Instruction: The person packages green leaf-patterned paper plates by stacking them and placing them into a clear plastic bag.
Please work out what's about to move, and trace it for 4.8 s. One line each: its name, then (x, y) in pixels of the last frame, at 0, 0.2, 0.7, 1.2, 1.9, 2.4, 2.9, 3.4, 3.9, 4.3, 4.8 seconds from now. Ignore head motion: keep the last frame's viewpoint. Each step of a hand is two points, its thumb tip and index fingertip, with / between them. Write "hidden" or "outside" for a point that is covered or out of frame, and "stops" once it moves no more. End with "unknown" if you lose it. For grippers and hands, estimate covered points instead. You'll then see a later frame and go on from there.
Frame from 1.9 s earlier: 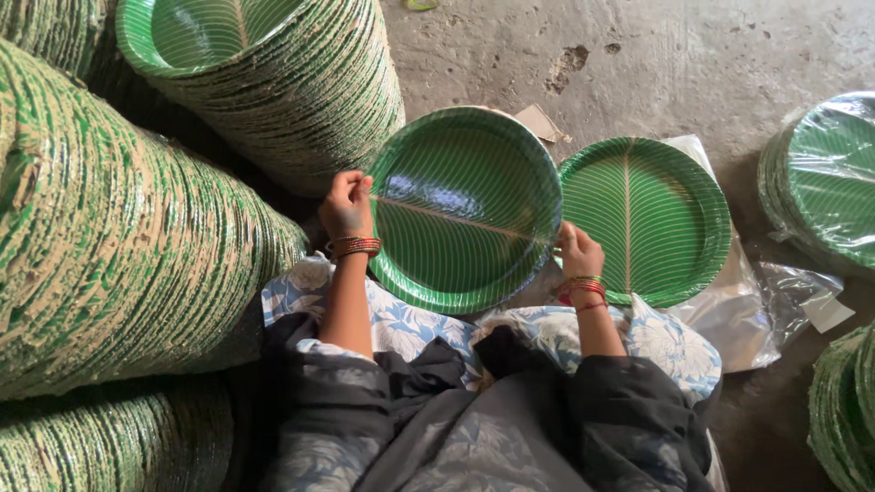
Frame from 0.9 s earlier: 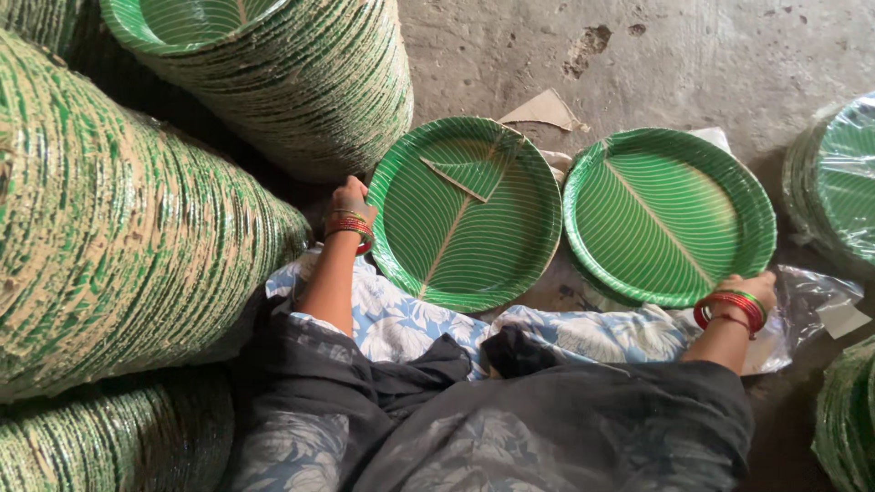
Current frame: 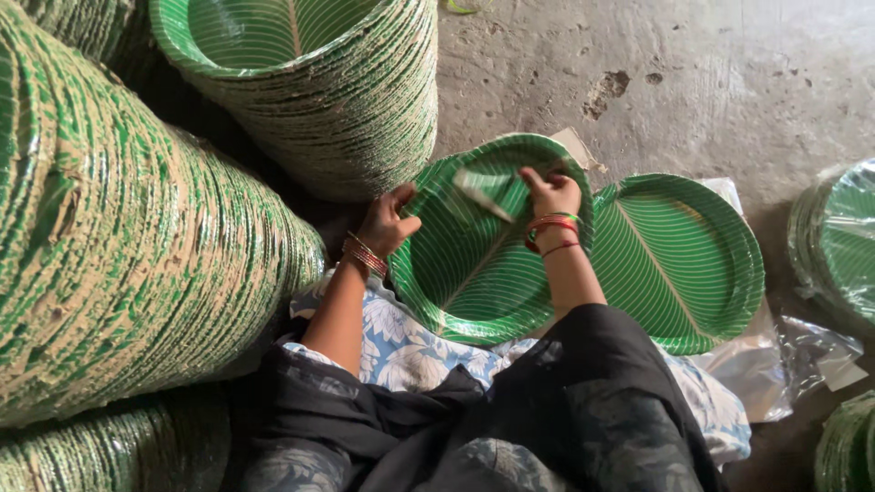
green leaf-patterned paper plate: (492, 239) (489, 236) (459, 193) (478, 196) (693, 257) (685, 257) (685, 257) hidden hidden hidden hidden
triangular paper plate scrap: (485, 191) (519, 264) hidden hidden (669, 182) stops
green leaf-patterned paper plate: hidden hidden (486, 308) (486, 308) (492, 241) (495, 240) (558, 244) (720, 242) (707, 279) (747, 306) (747, 306)
green leaf-patterned paper plate: hidden hidden hidden hidden hidden hidden hidden (485, 240) (488, 239) (502, 211) (612, 229)
left hand: (415, 220)/(422, 210) (414, 217)/(417, 204) (378, 197)/(372, 169) (386, 200)/(382, 189) (410, 226)/(399, 202) (409, 212)/(398, 198) (434, 195)/(414, 207) (405, 219)/(389, 203) (410, 212)/(393, 200) (407, 197)/(395, 197) (445, 211)/(452, 210)
right hand: (526, 170)/(548, 174) (528, 166)/(529, 169) (518, 240)/(526, 245) (620, 251)/(620, 238) (748, 323)/(774, 315) (723, 319)/(784, 319) (680, 261)/(640, 249) (766, 300)/(781, 294) (735, 317)/(757, 320) (729, 318)/(773, 328) (705, 267)/(728, 256)

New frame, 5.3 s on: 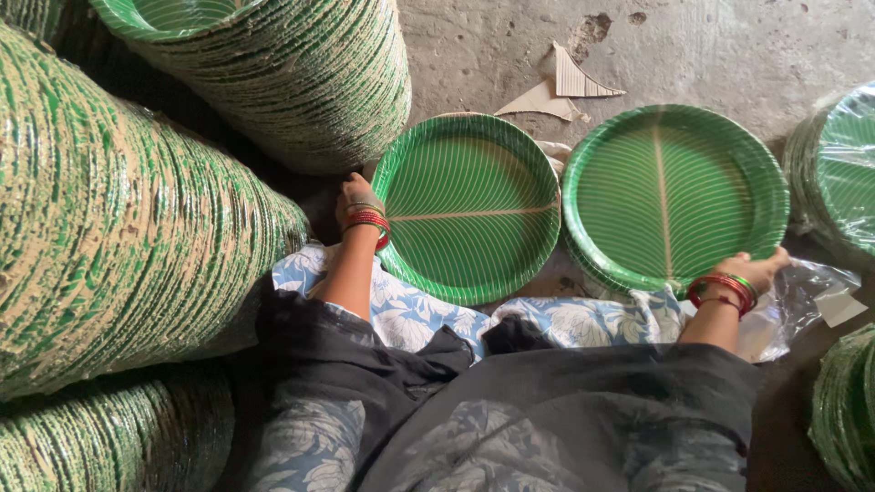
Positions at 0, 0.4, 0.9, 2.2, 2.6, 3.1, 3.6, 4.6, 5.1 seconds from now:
green leaf-patterned paper plate: (465, 208) (466, 198) (534, 174) (659, 204) (659, 204) (659, 204) hidden hidden hidden
green leaf-patterned paper plate: hidden hidden (440, 260) (452, 136) (517, 186) (666, 139) (667, 204) (682, 219) (682, 219)
green leaf-patterned paper plate: hidden hidden hidden (459, 265) (459, 265) (459, 265) (466, 209) (535, 178) (533, 227)
left hand: (366, 192)/(355, 182) (376, 175)/(365, 162) (403, 166)/(404, 146) (358, 146)/(324, 142) (427, 169)/(406, 155) (405, 165)/(391, 152) (380, 194)/(369, 185) (418, 176)/(410, 167) (437, 214)/(430, 187)
right hand: (743, 259)/(779, 249) (744, 262)/(765, 279) (602, 223)/(618, 205) (678, 228)/(743, 204) (580, 222)/(586, 200) (737, 230)/(760, 208) (724, 272)/(741, 269) (684, 227)/(651, 208) (675, 233)/(664, 232)

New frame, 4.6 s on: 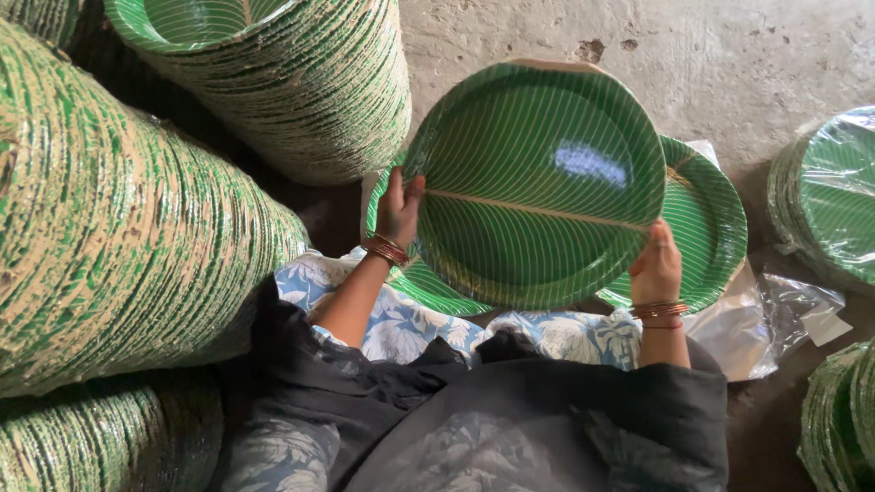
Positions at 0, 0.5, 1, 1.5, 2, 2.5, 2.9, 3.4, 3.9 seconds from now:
green leaf-patterned paper plate: (533, 184) (531, 233) (689, 199) (652, 225) (648, 219) hidden hidden hidden hidden
green leaf-patterned paper plate: (424, 267) (424, 267) (424, 267) (464, 223) (454, 171) (674, 204) (687, 215) stops
left hand: (419, 181)/(412, 173) (437, 219)/(430, 193) (379, 212)/(363, 187) (371, 211)/(359, 198) (342, 164)/(330, 172) (502, 230)/(492, 204) (604, 281)/(625, 230) (589, 284)/(618, 233) (383, 206)/(372, 202)
right hand: (678, 234)/(646, 215) (670, 241)/(659, 240) (742, 272)/(764, 273) (700, 292)/(729, 303) (642, 233)/(638, 222) (711, 261)/(744, 257) (669, 276)/(742, 244) (610, 278)/(645, 223) (634, 233)/(655, 204)

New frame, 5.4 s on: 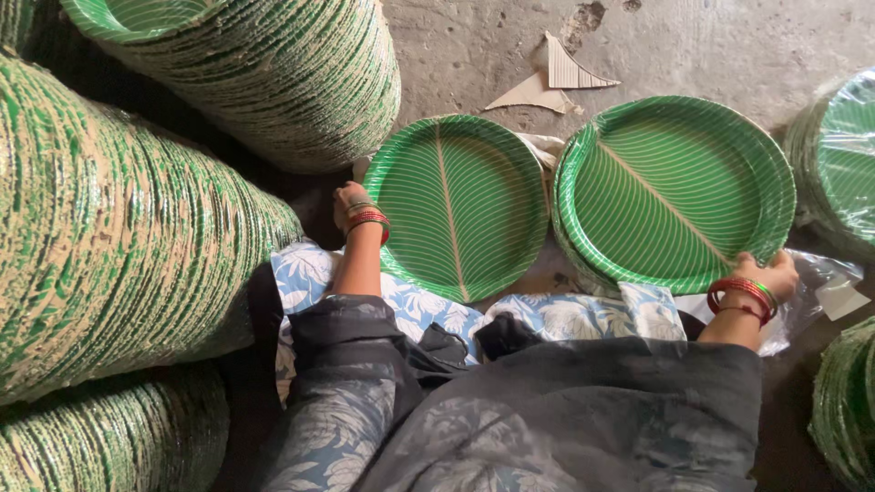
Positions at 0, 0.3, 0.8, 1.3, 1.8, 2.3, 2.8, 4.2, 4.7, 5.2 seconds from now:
green leaf-patterned paper plate: (455, 208) (456, 206) (480, 131) (701, 190) (657, 199) hidden hidden hidden hidden hidden
stack of green paper plates: (656, 212) (656, 212) (656, 212) (656, 212) (656, 212) (669, 197) (775, 149) outside outside outside
left hand: (346, 184)/(351, 194) (364, 189)/(354, 185) (366, 146)/(367, 169) (537, 193)/(526, 155) (592, 260)/(618, 199) (569, 171)/(550, 148) (585, 134)/(577, 117) (454, 154)/(460, 117) unknown
right hand: (742, 254)/(775, 249) (727, 252)/(752, 245) (646, 213)/(679, 177) (744, 263)/(790, 252) (629, 261)/(674, 202) (709, 247)/(766, 254) (807, 279)/(817, 268) outside outside outside

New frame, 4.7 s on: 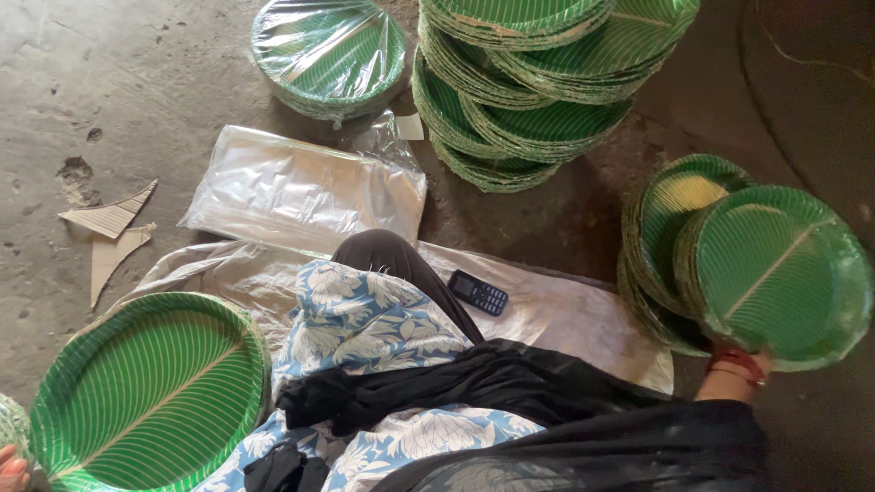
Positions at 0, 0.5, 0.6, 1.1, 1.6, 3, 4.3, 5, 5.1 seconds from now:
green leaf-patterned paper plate: (148, 396) (148, 396) (148, 396) (170, 381) (186, 352) (264, 203) (264, 203) hidden hidden
green leaf-patterned paper plate: hidden hidden hidden hidden hidden (160, 372) (132, 377) (270, 167) (270, 173)
right hand: (775, 335)/(749, 320) (780, 372)/(762, 344) (727, 365)/(739, 341) (560, 214)/(571, 203) (250, 306)/(238, 280) (335, 185)/(346, 149) (232, 310)/(226, 293) (333, 163)/(351, 152) (336, 169)/(351, 154)

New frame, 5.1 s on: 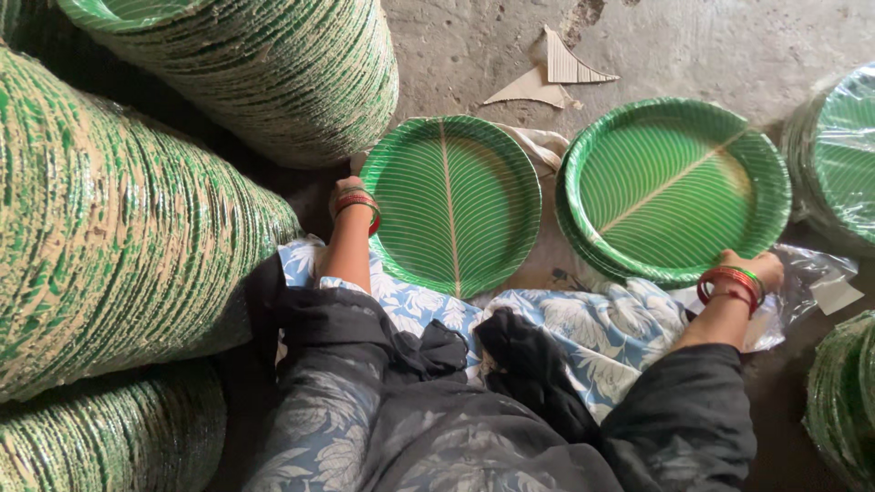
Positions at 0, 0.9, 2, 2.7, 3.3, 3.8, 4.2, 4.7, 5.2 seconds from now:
green leaf-patterned paper plate: (448, 205) (533, 118) (646, 241) (646, 241) hidden hidden hidden hidden hidden
green leaf-patterned paper plate: hidden (448, 248) (450, 197) (730, 171) (678, 210) (678, 210) (678, 210) hidden hidden
green leaf-patterned paper plate: hidden hidden hidden (458, 216) (451, 207) (480, 136) (561, 174) (659, 198) (633, 200)
left hand: (364, 188)/(356, 187) (408, 146)/(403, 148) (368, 178)/(352, 173) (397, 199)/(381, 181) (372, 191)/(359, 186) (362, 148)/(356, 161) (442, 178)/(434, 181) (360, 191)/(360, 200) (357, 196)/(357, 202)
right hand: (724, 250)/(754, 258) (612, 215)/(634, 187) (681, 244)/(729, 238) (729, 237)/(775, 239) (684, 269)/(690, 282) (612, 228)/(613, 208) (688, 213)/(670, 206) (730, 246)/(755, 239) (661, 275)/(707, 256)

